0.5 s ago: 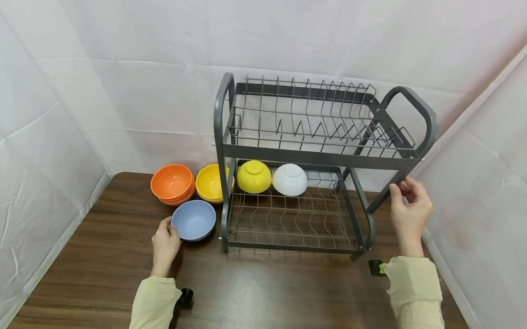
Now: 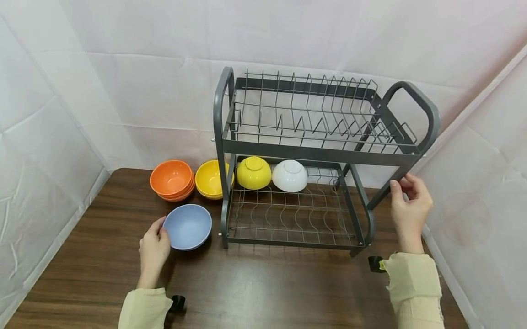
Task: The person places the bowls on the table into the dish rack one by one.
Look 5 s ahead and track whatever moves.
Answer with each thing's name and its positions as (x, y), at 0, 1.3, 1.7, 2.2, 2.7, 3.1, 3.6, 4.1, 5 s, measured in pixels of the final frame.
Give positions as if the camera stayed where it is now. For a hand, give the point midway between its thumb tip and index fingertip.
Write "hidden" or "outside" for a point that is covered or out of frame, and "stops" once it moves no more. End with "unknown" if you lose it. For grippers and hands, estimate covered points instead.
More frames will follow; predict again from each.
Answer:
light blue bowl: (187, 228) (230, 272) (251, 270) (269, 271) (272, 274) (275, 272) (292, 256) (316, 220) (332, 187)
left hand: (174, 221) (218, 249) (238, 247) (255, 247) (259, 249) (260, 248) (232, 221) (234, 215) (235, 216)
right hand: (399, 177) (387, 190) (320, 245) (278, 297) (282, 304) (284, 303) (308, 282) (329, 239) (349, 193)

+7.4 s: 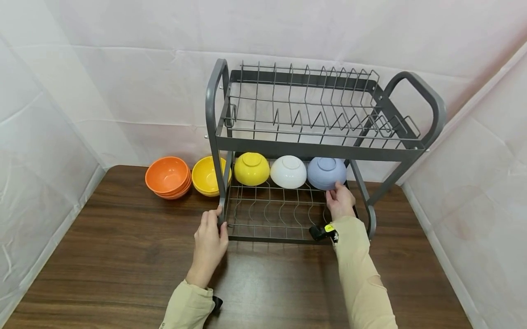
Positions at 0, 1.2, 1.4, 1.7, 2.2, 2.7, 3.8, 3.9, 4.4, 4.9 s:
left hand: (232, 214) (232, 215) (232, 215) (232, 215) (232, 214) (233, 214) (159, 178) (158, 180) (154, 175) (153, 168)
right hand: (343, 180) (349, 190) (353, 192) (403, 185) (399, 173) stops

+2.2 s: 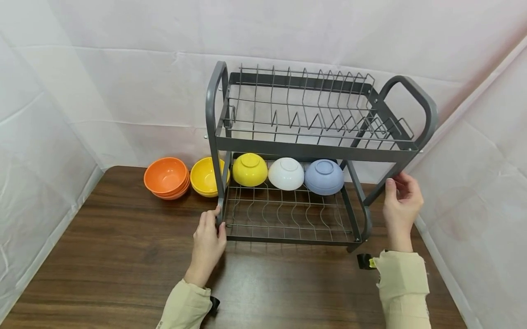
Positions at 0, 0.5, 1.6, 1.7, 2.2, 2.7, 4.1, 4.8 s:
orange bowl: (166, 175) (166, 175) (166, 175) (166, 175) (164, 175) (164, 174) (199, 263) (238, 273)
left hand: (231, 214) (231, 214) (157, 178) (157, 180) (152, 175) (152, 168) (190, 241) (227, 249)
right hand: (393, 174) (393, 175) (393, 177) (392, 177) (392, 177) (392, 177) (391, 177) (352, 206)

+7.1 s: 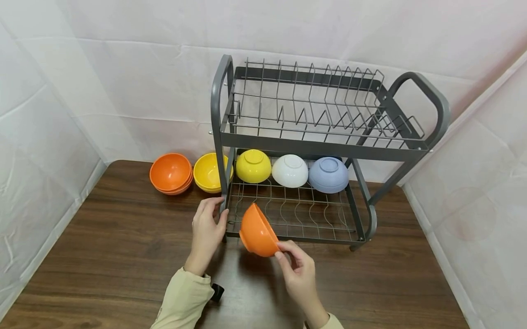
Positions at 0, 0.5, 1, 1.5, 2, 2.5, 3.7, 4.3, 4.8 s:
orange bowl: (259, 231) (260, 206) (250, 202) (243, 200) stops
right hand: (280, 246) (279, 216) (268, 207) (260, 208) (259, 209) (252, 211) (302, 215) (401, 179) (396, 174)

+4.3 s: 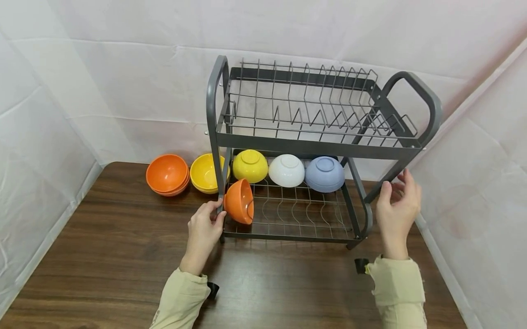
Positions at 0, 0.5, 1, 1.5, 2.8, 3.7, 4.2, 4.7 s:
orange bowl: (167, 173) (167, 173) (167, 173) (167, 173) (166, 173) (164, 176) (161, 186) (170, 218)
left hand: (234, 205) (233, 206) (230, 201) (180, 162) (156, 174) (154, 168) (148, 176) (161, 201)

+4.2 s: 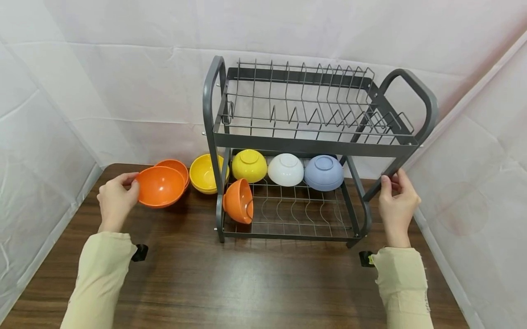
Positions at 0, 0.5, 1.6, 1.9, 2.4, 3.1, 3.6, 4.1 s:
orange bowl: (160, 186) (169, 219) (218, 264) (230, 267) (248, 267) (253, 269) (258, 264) (268, 230)
left hand: (147, 177) (160, 202) (213, 240) (224, 242) (241, 241) (247, 243) (245, 228) (229, 208)
right hand: (388, 172) (389, 172) (388, 172) (379, 181) (292, 255) (270, 292) (270, 286) (277, 250)

